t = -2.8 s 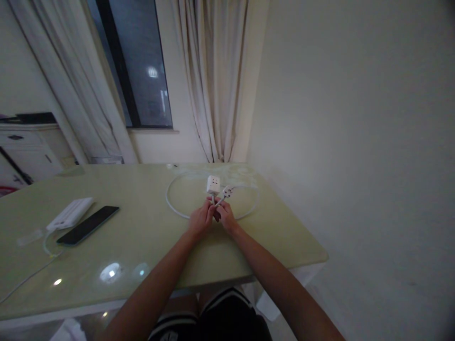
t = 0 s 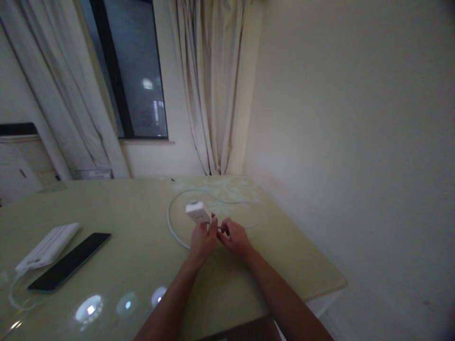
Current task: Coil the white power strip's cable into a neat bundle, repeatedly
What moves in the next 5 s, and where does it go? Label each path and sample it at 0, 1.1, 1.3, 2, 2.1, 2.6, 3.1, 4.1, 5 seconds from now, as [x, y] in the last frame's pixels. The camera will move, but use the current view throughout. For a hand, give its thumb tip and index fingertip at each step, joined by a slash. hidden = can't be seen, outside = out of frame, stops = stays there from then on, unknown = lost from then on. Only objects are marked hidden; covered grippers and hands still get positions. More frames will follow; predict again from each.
white power strip with cable and plug: [199, 212] [194, 222] [192, 221] [190, 221] [191, 224] [191, 231] [191, 231] [145, 225] [204, 211]
left hand: [215, 219]/[215, 217] [213, 221]/[223, 225] [212, 219]/[220, 218] [209, 221]/[213, 212] [211, 223]/[216, 214] [215, 228]/[216, 214] [214, 229]/[214, 212] [157, 215]/[168, 213] [210, 225]/[211, 216]
right hand: [216, 232]/[220, 231] [222, 225]/[219, 225] [221, 226]/[219, 226] [220, 227]/[217, 227] [220, 227]/[219, 228] [222, 225]/[221, 228] [222, 226]/[221, 227] [253, 209]/[250, 211] [216, 236]/[209, 233]

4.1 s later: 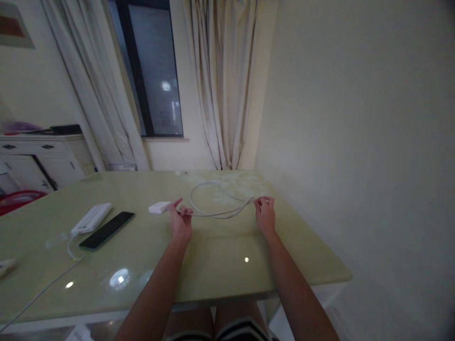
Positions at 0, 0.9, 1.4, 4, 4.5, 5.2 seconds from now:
white power strip with cable and plug: [160, 207] [210, 199] [204, 201] [202, 173] [156, 172] [185, 184]
left hand: [170, 200]/[179, 199] [214, 211]/[216, 204] [211, 209]/[211, 203] unknown
right hand: [257, 200]/[256, 203] [220, 222]/[214, 219] [220, 219]/[218, 218] [328, 121]/[318, 115] [239, 191]/[237, 185] [226, 207]/[229, 208]

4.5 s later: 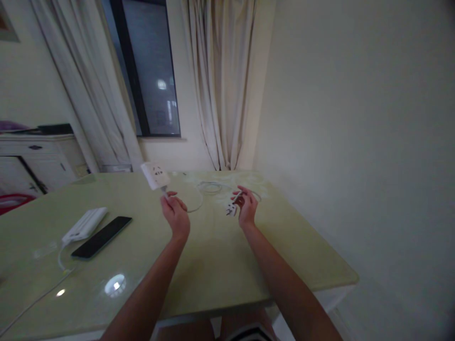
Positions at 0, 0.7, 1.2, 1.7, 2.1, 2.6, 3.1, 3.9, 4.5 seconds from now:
white power strip with cable and plug: [155, 175] [186, 187] [227, 201] [230, 201] [227, 202] [226, 199] [222, 200] [225, 212] [214, 218]
left hand: [171, 195]/[175, 196] [191, 210]/[195, 208] [213, 220]/[216, 226] [216, 216]/[216, 223] [209, 215]/[217, 221] [217, 218]/[213, 205] [218, 220]/[217, 213] [219, 225]/[218, 213] [199, 211]/[198, 209]
right hand: [242, 193]/[239, 187] [228, 210]/[231, 210] [213, 217]/[210, 212] [217, 214]/[214, 207] [216, 215]/[217, 209] [222, 209]/[215, 213] [220, 209]/[216, 221] [216, 212]/[221, 214] [212, 218]/[213, 218]

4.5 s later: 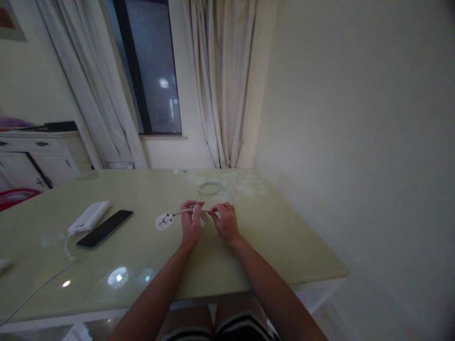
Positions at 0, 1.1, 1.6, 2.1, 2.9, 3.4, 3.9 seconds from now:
white power strip with cable and plug: [212, 212] [219, 207] [227, 196] [237, 194] [222, 222] [217, 229] [218, 224]
left hand: [198, 205]/[196, 204] [209, 209]/[213, 208] [158, 193]/[167, 201] [80, 179]/[85, 191] [220, 203]/[218, 200] [212, 195]/[210, 200] [206, 192]/[207, 199]
right hand: [210, 212]/[211, 213] [215, 210]/[222, 194] [230, 201]/[228, 195] [252, 196]/[249, 196] [220, 200]/[216, 199] [211, 206]/[206, 207] [217, 201]/[215, 204]

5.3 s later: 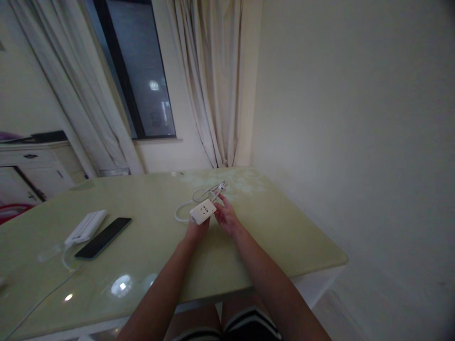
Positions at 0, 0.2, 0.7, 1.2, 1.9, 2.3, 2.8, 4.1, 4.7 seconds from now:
white power strip with cable and plug: [203, 211] [206, 205] [208, 195] [203, 208] [208, 203] [202, 203] [199, 204] [192, 220] [190, 214]
left hand: [208, 214]/[212, 206] [204, 212]/[209, 206] [190, 207]/[195, 207] [194, 203]/[192, 206] [210, 214]/[218, 207] [213, 212]/[214, 213] [194, 207]/[197, 207] [213, 220]/[216, 221] [207, 221]/[215, 218]
right hand: [214, 204]/[216, 194] [217, 201]/[221, 197] [218, 199]/[224, 203] [212, 205]/[222, 206] [214, 205]/[218, 208] [219, 201]/[219, 208] unknown

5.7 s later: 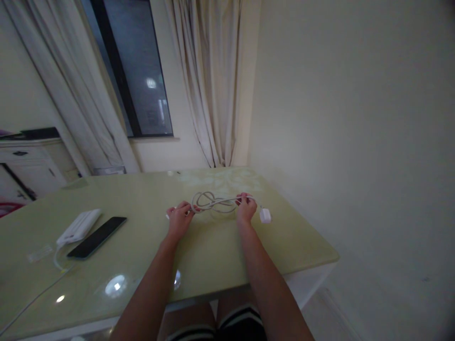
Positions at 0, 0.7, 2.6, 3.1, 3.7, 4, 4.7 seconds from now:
white power strip with cable and plug: [192, 207] [179, 208] [185, 196] [170, 204] [162, 204] [151, 206] [150, 206]
left hand: [193, 208]/[198, 209] [193, 215]/[202, 211] [192, 212]/[191, 200] [211, 216]/[214, 207] [193, 214]/[193, 207] [192, 218]/[198, 204] [207, 222]/[213, 208]
right hand: [244, 191]/[241, 194] [236, 192]/[233, 193] [221, 206]/[221, 212] [214, 212]/[214, 213] [215, 210]/[212, 207] [212, 211]/[209, 209] [208, 213]/[205, 216]

